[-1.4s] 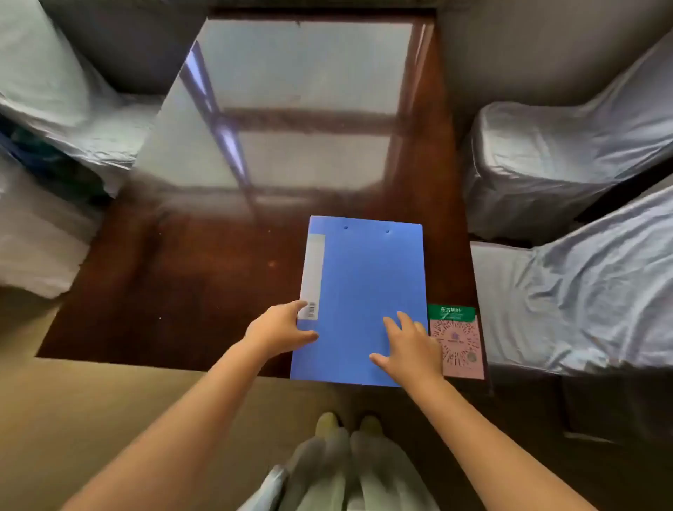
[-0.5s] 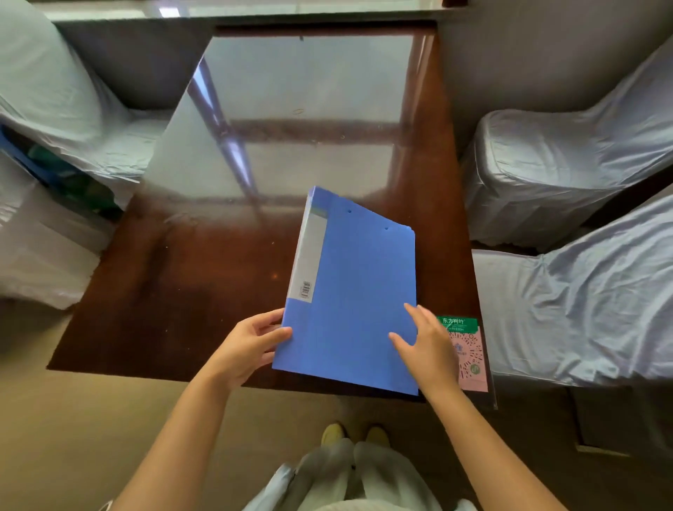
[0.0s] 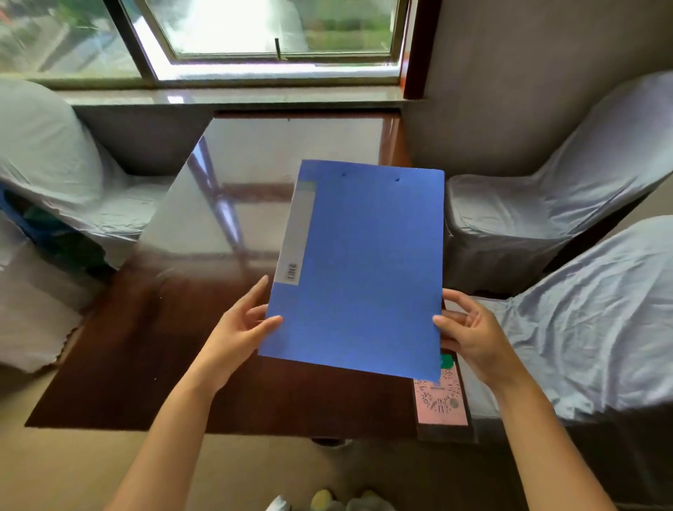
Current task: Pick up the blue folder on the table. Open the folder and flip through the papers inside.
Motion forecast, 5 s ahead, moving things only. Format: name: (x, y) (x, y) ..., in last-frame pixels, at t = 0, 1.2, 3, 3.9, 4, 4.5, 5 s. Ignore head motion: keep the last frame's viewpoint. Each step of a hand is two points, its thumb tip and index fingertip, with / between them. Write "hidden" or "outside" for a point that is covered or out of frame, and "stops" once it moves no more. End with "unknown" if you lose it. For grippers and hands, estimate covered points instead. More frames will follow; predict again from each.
blue plastic folder: (360, 269) (300, 231) (272, 223) (284, 218) (288, 215) (279, 221) (285, 227)
orange-bordered menu sheet: hidden (402, 229) hidden (239, 211) (240, 209) (231, 214) (181, 256)
orange-bordered menu sheet: hidden hidden (440, 239) (409, 221) (410, 217) (395, 212) (283, 177)
left hand: (285, 319)/(275, 276) (263, 306)/(264, 289) (272, 331)/(264, 313) (276, 332)/(267, 306) (277, 329)/(268, 308) (273, 326)/(261, 304) (284, 328)/(274, 297)
right hand: (429, 314)/(427, 292) (474, 288)/(481, 253) unknown

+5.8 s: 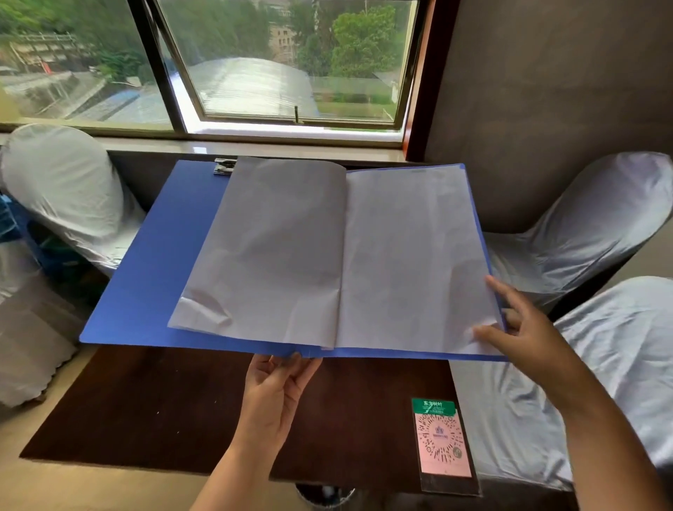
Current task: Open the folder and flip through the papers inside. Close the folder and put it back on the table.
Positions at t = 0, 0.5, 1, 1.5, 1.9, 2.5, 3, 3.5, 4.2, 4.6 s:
blue plastic folder: (310, 258) (305, 258) (298, 265) (311, 264) (302, 264) (298, 264) (286, 250) (321, 260) (361, 273) (365, 292)
orange-bordered menu sheet: (271, 255) (267, 254) (265, 259) (220, 282) hidden hidden hidden hidden hidden hidden
menu sheet with drink photos: (414, 260) (408, 258) (398, 261) (317, 221) (267, 253) (259, 257) (240, 237) (278, 216) hidden hidden
left hand: (296, 357)/(288, 332) (291, 356)/(284, 329) (292, 359)/(282, 333) (300, 365)/(292, 332) (300, 365)/(292, 331) (284, 365)/(276, 342) (263, 357)/(262, 335) (258, 315)/(276, 318) (269, 326)/(278, 318) (281, 339)/(287, 338)
right hand: (465, 328)/(471, 281) (470, 315)/(470, 314) (474, 284)/(461, 254) (319, 318)/(347, 257) (304, 329)/(296, 293) (470, 315)/(472, 286) (453, 329)/(456, 287) (443, 335)/(442, 291) (452, 322)/(441, 286) (443, 327)/(437, 313)

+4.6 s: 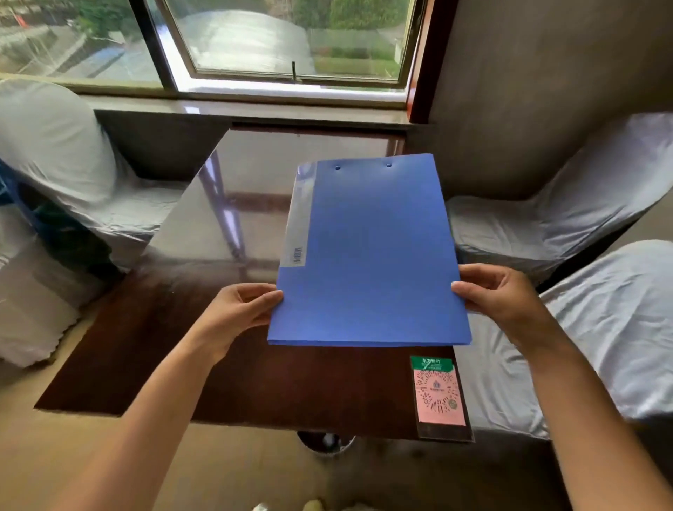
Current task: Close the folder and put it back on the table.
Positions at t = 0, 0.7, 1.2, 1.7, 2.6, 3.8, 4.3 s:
blue plastic folder: (368, 251) (345, 334) (346, 334) (346, 333) (351, 346) stops
left hand: (283, 295)/(290, 293) (286, 368)/(294, 365) (294, 368)/(283, 349) (314, 434)/(321, 390) (313, 439)/(322, 411) stops
right hand: (447, 283)/(441, 270) (399, 365)/(400, 362) (401, 362)/(408, 357) (387, 433)/(390, 394) (402, 443)/(399, 414) (406, 438)/(403, 414) (406, 439)/(403, 415)

